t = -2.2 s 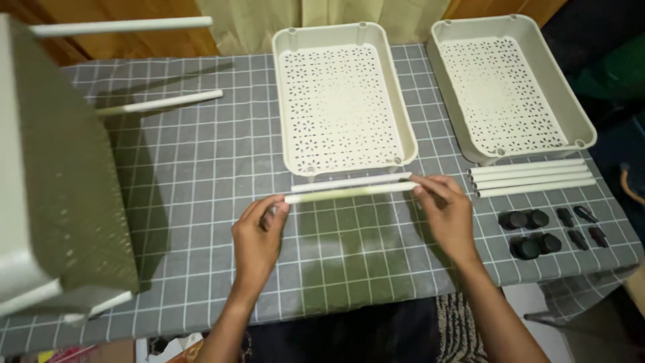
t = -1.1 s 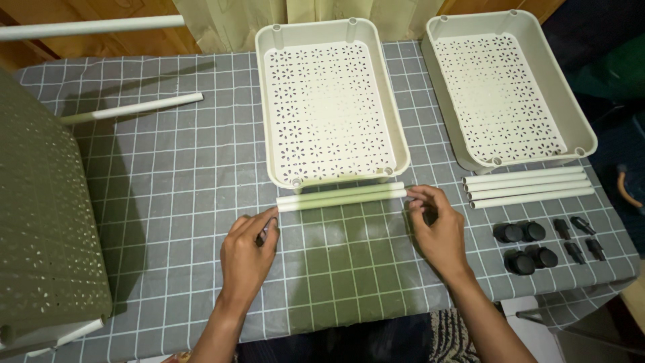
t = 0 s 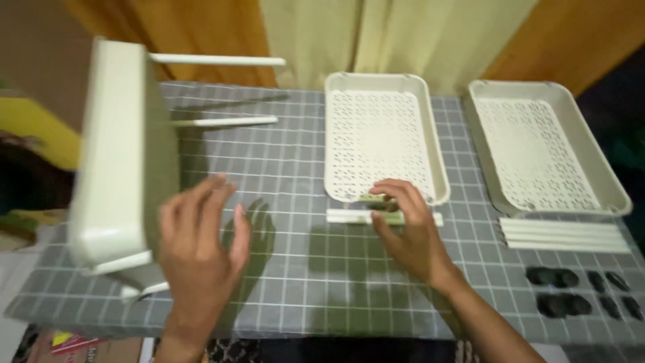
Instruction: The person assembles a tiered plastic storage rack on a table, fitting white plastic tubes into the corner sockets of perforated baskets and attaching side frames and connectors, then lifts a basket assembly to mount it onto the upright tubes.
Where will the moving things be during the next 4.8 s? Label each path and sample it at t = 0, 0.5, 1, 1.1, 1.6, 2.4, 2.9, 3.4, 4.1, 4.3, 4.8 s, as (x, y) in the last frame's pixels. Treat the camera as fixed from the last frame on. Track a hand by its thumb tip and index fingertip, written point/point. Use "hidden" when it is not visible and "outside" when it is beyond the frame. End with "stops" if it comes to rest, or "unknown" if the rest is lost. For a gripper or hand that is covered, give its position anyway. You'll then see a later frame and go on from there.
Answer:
white perforated basket: (126, 166) (142, 173) (90, 131) (95, 119) (162, 145) (143, 150) (136, 149) (146, 148) (136, 98) (147, 114) (175, 146)
white U-shaped plastic handle: (129, 294) (109, 254) (31, 84) (22, 63) (89, 85) (84, 88) (74, 85) (91, 82) outside (79, 11) (139, 25)
white plastic tube: (217, 61) (218, 63) outside outside (308, 127) (297, 155) (303, 163) (302, 161) (313, 117) (310, 89) (310, 97)
white plastic tube: (226, 122) (213, 127) (213, 20) outside (289, 36) (286, 82) (286, 84) (291, 85) (282, 41) (276, 56) (309, 106)
left hand: (239, 208)/(230, 186) (141, 137)/(98, 107) (75, 172)/(65, 151) (79, 193)/(72, 173) (162, 233)/(156, 218) (181, 191)/(139, 180) (179, 186)/(142, 184) (184, 184)/(148, 179) (164, 186)/(133, 171) (171, 208)/(146, 194) (177, 237)/(154, 212)
right hand: (374, 214)/(374, 190) (179, 159)/(184, 118) (141, 139)/(126, 100) (148, 85)/(123, 31) (156, 147)/(161, 132) (203, 155)/(203, 164) (195, 169)/(186, 144) (207, 153)/(201, 153) (244, 109)/(258, 102) (237, 91)/(260, 68) (244, 112)/(253, 105)

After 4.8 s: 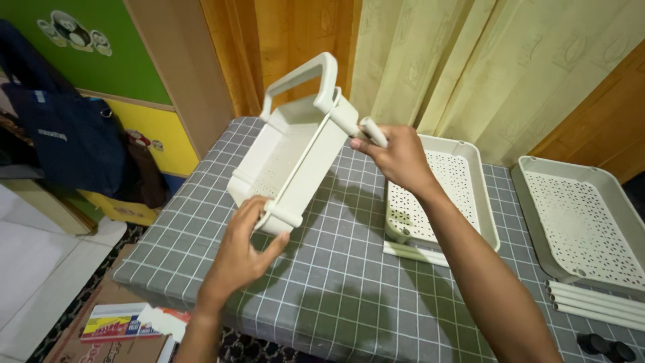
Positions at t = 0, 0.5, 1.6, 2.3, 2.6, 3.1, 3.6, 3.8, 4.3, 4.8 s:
white perforated basket: (292, 161) (286, 159) (292, 165) (298, 166) (302, 161) stops
white U-shaped plastic handle: (299, 75) (280, 108) (303, 129) (301, 127) (289, 132) (286, 133) (305, 113) stops
white plastic tube: (385, 144) (356, 183) (353, 234) (452, 276) (460, 280) (448, 278) (446, 273) (444, 269) stops
white plastic tube: (381, 151) (351, 192) (333, 230) (343, 236) (336, 241) (334, 243) (331, 242) (333, 242) (330, 242) (350, 237)
left hand: (287, 231)/(274, 207) (273, 229)/(262, 214) (257, 224)/(255, 217) (371, 258)/(379, 251) (373, 260)/(370, 258) (399, 268)/(397, 260) (397, 263)/(394, 257) (396, 259)/(394, 253) (392, 257)/(390, 250) (399, 260)/(395, 251)
right hand: (354, 144)/(358, 141) (325, 191)/(323, 181) (312, 229)/(315, 217) (415, 266)/(401, 242) (425, 279)/(427, 264) (426, 285)/(430, 271) (492, 290)/(501, 277) (494, 285)/(504, 276) (497, 285)/(515, 290) (502, 285)/(520, 294)

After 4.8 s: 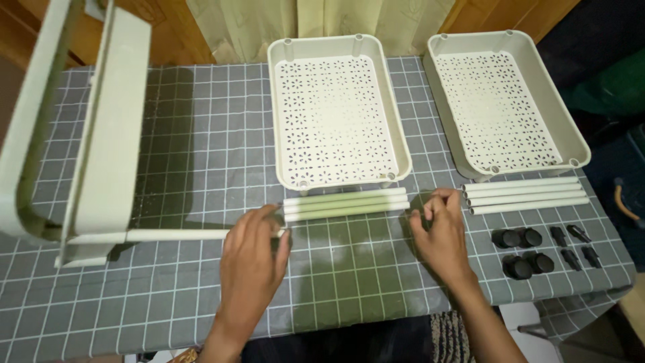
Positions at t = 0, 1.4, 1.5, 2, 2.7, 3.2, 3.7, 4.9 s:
white perforated basket: (109, 141) (84, 133) (90, 136) (75, 130) (88, 131) (84, 123) (86, 143) (122, 159)
white U-shaped plastic handle: (36, 106) (14, 98) (25, 99) outside outside outside (97, 93) (188, 128)
white plastic tube: (207, 234) (190, 215) (194, 215) (186, 228) (190, 224) (207, 227) (272, 227) (361, 199)
left hand: (284, 235)/(274, 229) (49, 205)/(67, 205) (53, 204)/(70, 203) (5, 212)/(35, 196) (3, 213)/(35, 195) outside/(20, 195) (112, 197)/(90, 207) (265, 232)/(260, 204)
right hand: (412, 211)/(429, 218) (132, 233)/(131, 223) (135, 233)/(134, 224) (103, 240)/(96, 223) (107, 231)/(117, 228) (118, 243)/(110, 218) (199, 220)/(200, 200) (429, 195)/(423, 188)

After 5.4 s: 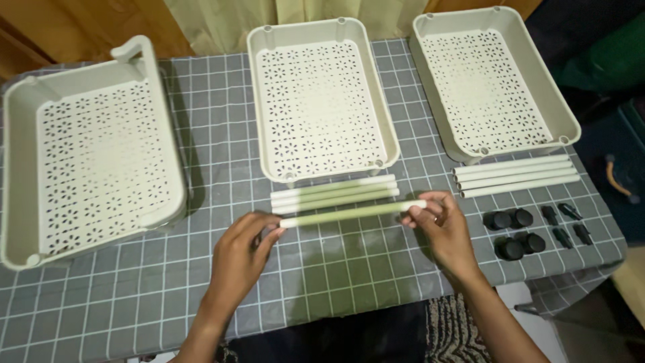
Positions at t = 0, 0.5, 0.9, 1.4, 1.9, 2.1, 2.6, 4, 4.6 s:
white perforated basket: (99, 161) (99, 161) (99, 161) (99, 161) (99, 161) (99, 161) (99, 161) (50, 141) (107, 134)
white U-shaped plastic handle: (165, 126) (165, 126) (165, 126) (165, 126) (165, 126) (165, 126) (165, 126) (151, 113) (214, 187)
white plastic tube: (353, 214) (339, 209) (336, 208) (335, 208) (335, 208) (333, 207) (337, 214) stops
left hand: (281, 232)/(277, 221) (278, 226)/(272, 215) (277, 227)/(271, 214) (276, 226)/(269, 214) (275, 227)/(268, 213) (275, 225)/(268, 212) (275, 226)/(261, 209) (78, 229)/(88, 221) (34, 283)/outside
right hand: (414, 209)/(418, 198) (405, 208)/(408, 194) (405, 206)/(414, 195) (403, 205)/(410, 195) (397, 207)/(405, 190) (395, 205)/(403, 189) (394, 208)/(404, 190) (104, 227)/(100, 203) (177, 276)/(180, 248)

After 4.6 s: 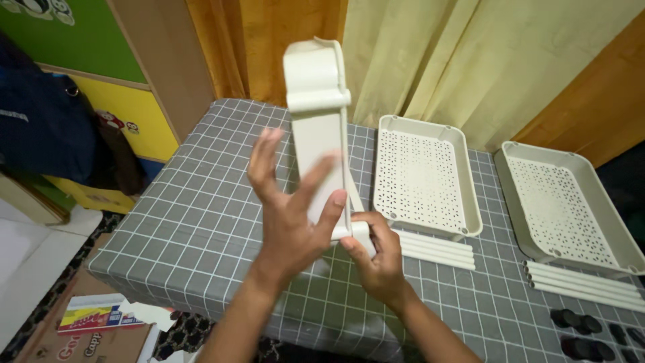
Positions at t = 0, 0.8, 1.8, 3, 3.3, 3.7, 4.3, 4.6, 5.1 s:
white perforated basket: (317, 146) (339, 167) (316, 168) (317, 170) (326, 168) (320, 170) (323, 169) (308, 158) (306, 183)
white U-shaped plastic handle: (357, 202) (365, 213) (363, 204) (372, 220) (366, 243) (365, 227) (367, 226) (366, 212) (366, 226)
left hand: (342, 193)/(329, 159) (365, 275)/(369, 207) (356, 303)/(368, 205) (380, 217)/(339, 216) (384, 222)/(340, 222) (375, 227)/(332, 227) (368, 224)/(324, 226) (366, 198)/(325, 201) (356, 239)/(322, 237)
right hand: (346, 240)/(349, 225) (360, 253)/(363, 239) (357, 256)/(359, 242) (369, 257)/(362, 249) (365, 262)/(359, 251) (356, 267)/(353, 255) (355, 264)/(352, 255) (374, 257)/(370, 251) (343, 291)/(350, 277)

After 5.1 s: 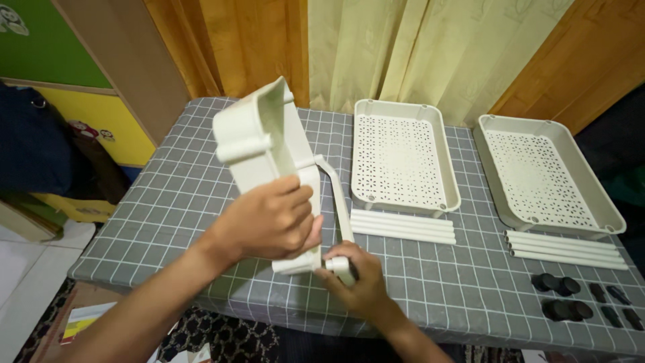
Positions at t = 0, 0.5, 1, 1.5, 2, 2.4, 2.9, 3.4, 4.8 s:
white perforated basket: (272, 171) (192, 143) (211, 142) (254, 156) (275, 156) (304, 153) (318, 147) (318, 209) (283, 166)
white U-shaped plastic handle: (341, 210) (329, 208) (350, 187) (354, 199) (355, 195) (380, 188) (422, 176) (467, 205) (390, 217)
left hand: (319, 220)/(287, 222) (224, 181)/(197, 199) (228, 209)/(205, 224) (277, 267)/(248, 262) (297, 300)/(294, 288) (272, 164)/(217, 82) (225, 167)/(213, 134) (242, 221)/(195, 202) (210, 233)/(185, 218)
right hand: (317, 273)/(325, 259) (308, 318)/(316, 299) (336, 230)/(355, 196) (343, 183)/(347, 178) (329, 185)/(344, 170) (355, 179)/(377, 163) (409, 174)/(494, 145) (437, 179)/(495, 182) (423, 157)/(460, 151)

